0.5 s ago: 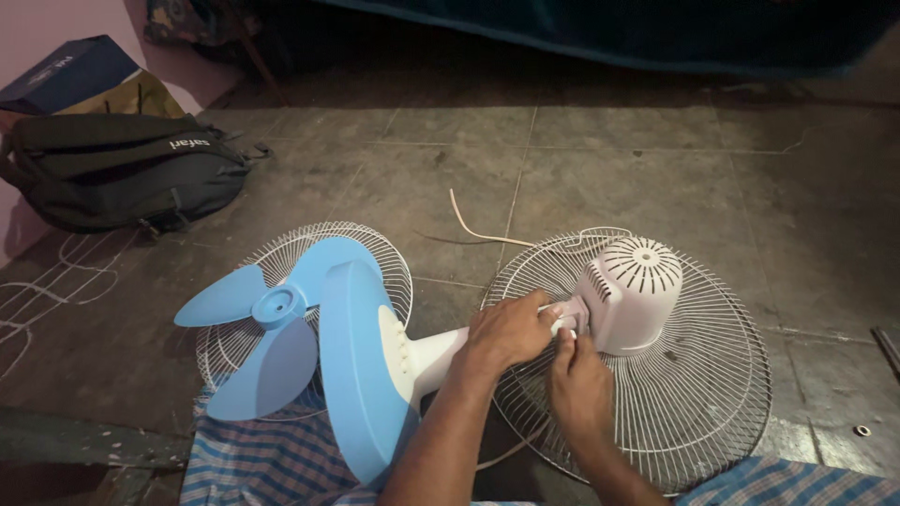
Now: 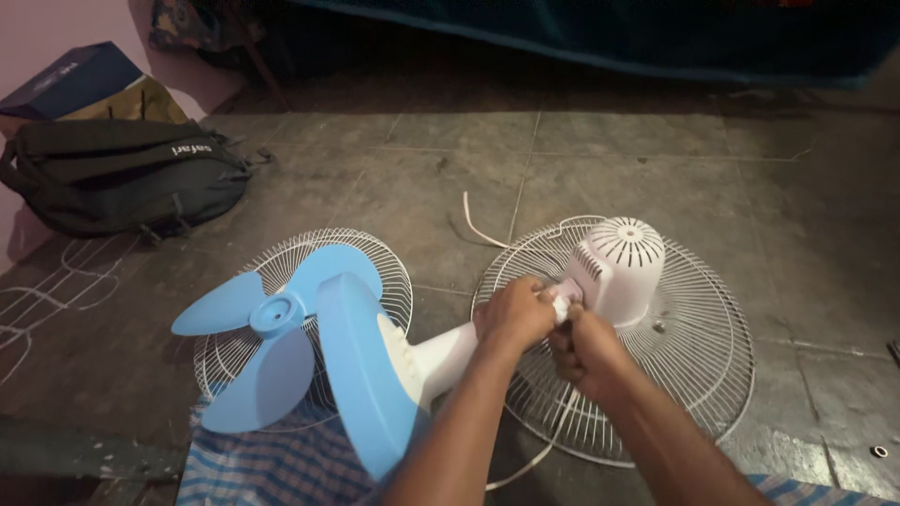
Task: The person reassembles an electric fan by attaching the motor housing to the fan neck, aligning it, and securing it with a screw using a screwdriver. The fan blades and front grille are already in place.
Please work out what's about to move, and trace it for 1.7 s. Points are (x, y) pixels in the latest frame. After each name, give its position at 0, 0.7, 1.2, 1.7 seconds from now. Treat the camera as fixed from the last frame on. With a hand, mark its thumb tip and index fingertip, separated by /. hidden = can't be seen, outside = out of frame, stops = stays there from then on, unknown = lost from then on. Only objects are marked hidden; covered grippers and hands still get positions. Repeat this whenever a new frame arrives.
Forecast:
white and blue table fan body with attached rear wire grille: (541, 316) (559, 270) (598, 260) (630, 264)
left hand: (554, 290)/(542, 287) (562, 250)/(555, 254) (602, 254)/(603, 261) (641, 249)/(636, 250)
right hand: (577, 302)/(558, 318) (576, 226)/(574, 266) (580, 206)/(572, 236) (604, 245)/(610, 252)

